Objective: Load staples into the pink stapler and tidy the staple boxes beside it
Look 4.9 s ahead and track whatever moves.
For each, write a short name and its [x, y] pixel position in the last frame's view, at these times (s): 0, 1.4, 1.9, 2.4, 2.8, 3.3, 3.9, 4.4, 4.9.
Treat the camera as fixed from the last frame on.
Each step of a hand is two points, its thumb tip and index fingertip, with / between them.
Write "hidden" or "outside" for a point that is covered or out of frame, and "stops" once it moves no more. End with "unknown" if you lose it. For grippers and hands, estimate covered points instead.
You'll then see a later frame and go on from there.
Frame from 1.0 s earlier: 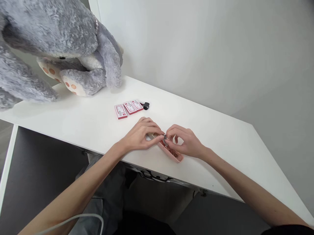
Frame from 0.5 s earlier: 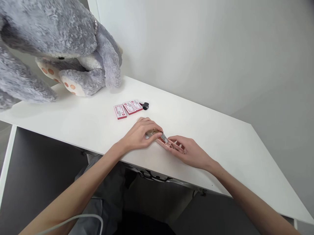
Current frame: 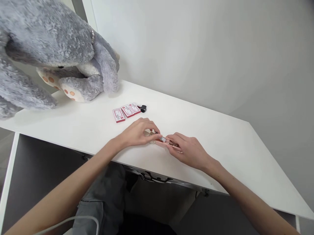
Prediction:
pink stapler: [161, 141] [169, 142] [161, 139] [160, 141] [162, 141] [162, 143] [166, 125] [167, 123] [173, 118]
left hand: [162, 136]/[159, 137] [166, 146]/[161, 144] [158, 133]/[156, 136] [154, 133]/[151, 136] [158, 138]/[151, 143] [177, 132]/[169, 141] [178, 129]/[175, 130] [173, 129]/[167, 127] [172, 122]/[170, 125]
right hand: [168, 145]/[167, 143] [168, 142]/[169, 144] [166, 145]/[168, 144] [166, 145]/[168, 146] [167, 146]/[168, 145] [175, 128]/[177, 140] [176, 127]/[178, 130] [179, 124]/[174, 131] [181, 126]/[176, 127]

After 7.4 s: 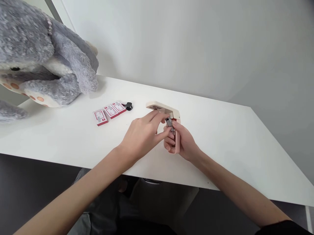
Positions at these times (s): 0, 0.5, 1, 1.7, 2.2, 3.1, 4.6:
pink stapler: [172, 120] [170, 121] [169, 121] [169, 121] [169, 120] [166, 122] [157, 120]
left hand: [167, 127]/[168, 118] [160, 127]/[164, 119] [159, 128]/[161, 126] [164, 124]/[164, 123] [164, 123]/[163, 126] [164, 120]/[156, 114] [144, 115]/[140, 118]
right hand: [170, 120]/[172, 135] [168, 121]/[168, 137] [167, 122]/[168, 135] [168, 119]/[168, 126] [168, 118]/[169, 127] [168, 121]/[166, 129] [186, 110]/[164, 113]

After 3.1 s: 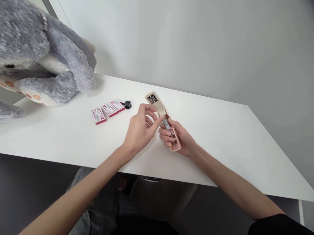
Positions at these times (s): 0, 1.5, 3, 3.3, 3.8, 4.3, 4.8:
pink stapler: [164, 120] [156, 118] [160, 125] [160, 126] [158, 126] [161, 128] [156, 126]
left hand: [163, 119]/[154, 112] [142, 114]/[139, 117] [149, 130]/[152, 127] [149, 129]/[151, 127] [149, 129]/[150, 125] [158, 127]/[161, 124] [137, 132]/[137, 123]
right hand: [166, 119]/[164, 127] [184, 108]/[162, 112] [160, 127]/[159, 128] [160, 128]/[159, 128] [159, 129]/[158, 130] [155, 134]/[156, 136] [162, 125]/[161, 130]

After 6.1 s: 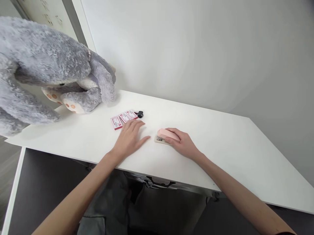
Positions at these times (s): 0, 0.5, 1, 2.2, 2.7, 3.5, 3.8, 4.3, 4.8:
red and white staple box: [117, 122] [120, 119] [148, 135] [155, 131] [161, 133] [160, 134] [161, 134] stops
red and white staple box: [125, 117] [126, 119] [154, 136] [163, 132] [161, 136] [159, 141] stops
red and white staple box: [132, 115] [133, 117] [159, 136] [165, 139] hidden hidden hidden hidden hidden
left hand: [148, 136]/[145, 125] [134, 129]/[135, 119] [152, 147]/[161, 138] [168, 150]/[162, 107] [161, 134]/[158, 118] [161, 143]/[157, 120] [162, 145]/[157, 121] [161, 147]/[158, 124] [162, 147]/[161, 130]
right hand: [166, 138]/[164, 131] [170, 134]/[171, 118] [174, 128]/[172, 117] [174, 125]/[170, 119] [175, 124]/[170, 120] [175, 125]/[170, 120] [174, 125]/[170, 120] [175, 125]/[172, 123] [174, 126]/[172, 124]

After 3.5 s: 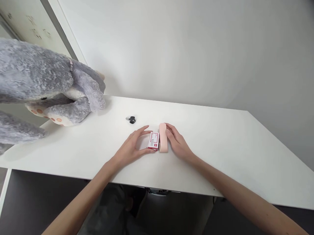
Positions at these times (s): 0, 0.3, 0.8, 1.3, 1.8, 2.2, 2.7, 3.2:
black-headed keys: [132, 119] [132, 119] [132, 119] [132, 119] [132, 119] [132, 121] [152, 131] [152, 132]
left hand: [155, 151]/[148, 126] [155, 153]/[149, 127] [154, 156]/[150, 130] [155, 155]/[155, 137] [151, 148]/[148, 127] [134, 129]/[132, 117] [139, 137]/[153, 129] [134, 135]/[138, 123]
right hand: [167, 130]/[163, 124] [167, 130]/[163, 125] [168, 130]/[165, 128] [167, 131]/[166, 129] [167, 131]/[165, 129] [167, 131]/[165, 129] [167, 131]/[165, 129] [171, 129]/[169, 126]

